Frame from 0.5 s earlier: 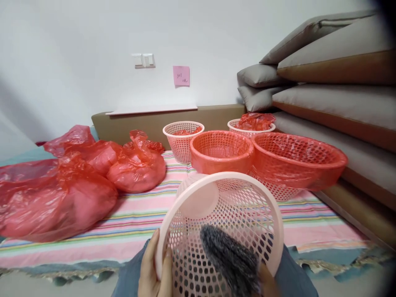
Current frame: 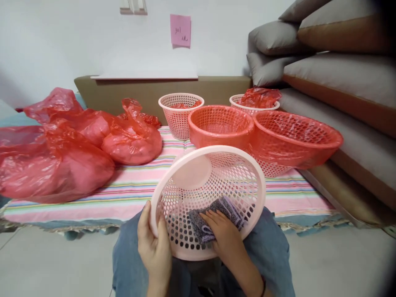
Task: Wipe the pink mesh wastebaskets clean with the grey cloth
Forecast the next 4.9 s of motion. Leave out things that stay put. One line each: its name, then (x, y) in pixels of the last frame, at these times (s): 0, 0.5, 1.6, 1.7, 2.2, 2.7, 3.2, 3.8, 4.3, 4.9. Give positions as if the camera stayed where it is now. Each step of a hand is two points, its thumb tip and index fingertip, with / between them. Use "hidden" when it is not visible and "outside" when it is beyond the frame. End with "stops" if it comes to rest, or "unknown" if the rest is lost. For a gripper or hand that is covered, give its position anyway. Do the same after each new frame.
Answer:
grey cloth: (215, 219) (214, 225) (198, 190) (198, 190) (198, 197) (198, 179) (196, 184) (198, 193) (201, 182) (197, 187)
left hand: (163, 215)/(149, 205) (170, 220)/(161, 207) (159, 223)/(158, 207) (158, 224)/(157, 207) (155, 226)/(158, 208) (156, 224)/(159, 207) (156, 221)/(159, 209) (158, 223)/(157, 210) (158, 225)/(162, 209) (157, 229)/(159, 209)
right hand: (219, 241)/(198, 214) (217, 246)/(199, 219) (191, 186)/(184, 177) (191, 189)/(185, 180) (195, 203)/(185, 191) (190, 182)/(185, 175) (185, 192)/(187, 186) (193, 200)/(186, 193) (192, 187)/(186, 175) (188, 193)/(183, 182)

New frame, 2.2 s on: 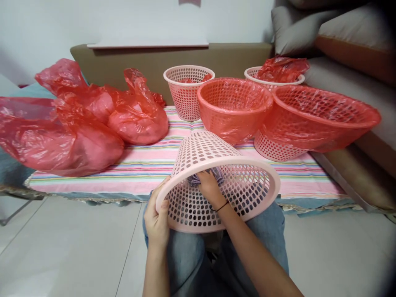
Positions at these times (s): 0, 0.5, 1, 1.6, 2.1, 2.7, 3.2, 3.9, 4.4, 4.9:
grey cloth: (204, 176) (205, 159) (202, 164) (204, 172) (207, 162) (203, 167) (202, 169) (202, 170) (203, 170) (203, 176)
left hand: (165, 198)/(167, 183) (166, 197)/(168, 182) (166, 195)/(167, 185) (167, 197)/(166, 186) (168, 198)/(170, 184) (166, 202)/(167, 185) (166, 205)/(166, 187) stops
right hand: (201, 182)/(191, 170) (196, 162)/(192, 155) (191, 171)/(193, 166) (199, 179)/(192, 172) (198, 167)/(192, 154) (194, 172)/(189, 162) (196, 174)/(189, 163) (198, 175)/(188, 164) (197, 174)/(189, 163) (198, 183)/(191, 174)

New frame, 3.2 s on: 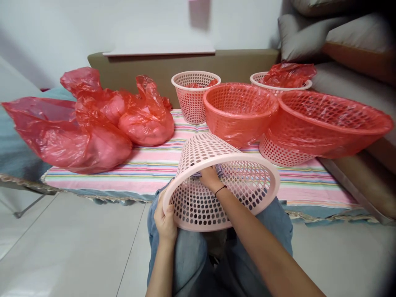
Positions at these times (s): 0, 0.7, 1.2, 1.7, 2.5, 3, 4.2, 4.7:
grey cloth: (206, 171) (206, 172) (207, 172) (207, 178) (219, 226) (220, 230) stops
right hand: (201, 176)/(194, 164) (202, 176)/(193, 165) (201, 175)/(194, 165) (202, 184)/(195, 175) (217, 242)/(198, 219) (220, 248)/(200, 223) stops

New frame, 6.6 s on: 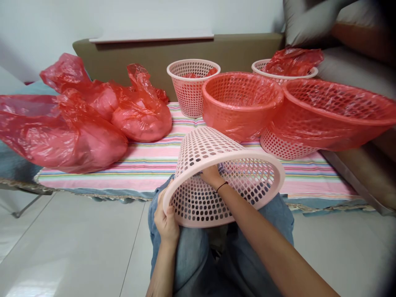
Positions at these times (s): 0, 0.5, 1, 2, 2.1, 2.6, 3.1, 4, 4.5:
grey cloth: (205, 167) (206, 167) (206, 167) (212, 192) (213, 195) (223, 227) (215, 183) (207, 162) (204, 165)
right hand: (199, 170)/(195, 158) (200, 172)/(193, 160) (191, 173)/(193, 158) (195, 203)/(197, 189) (196, 206)/(197, 191) (201, 251)/(201, 222) (209, 190)/(211, 175) (196, 164)/(193, 157) (192, 167)/(192, 159)

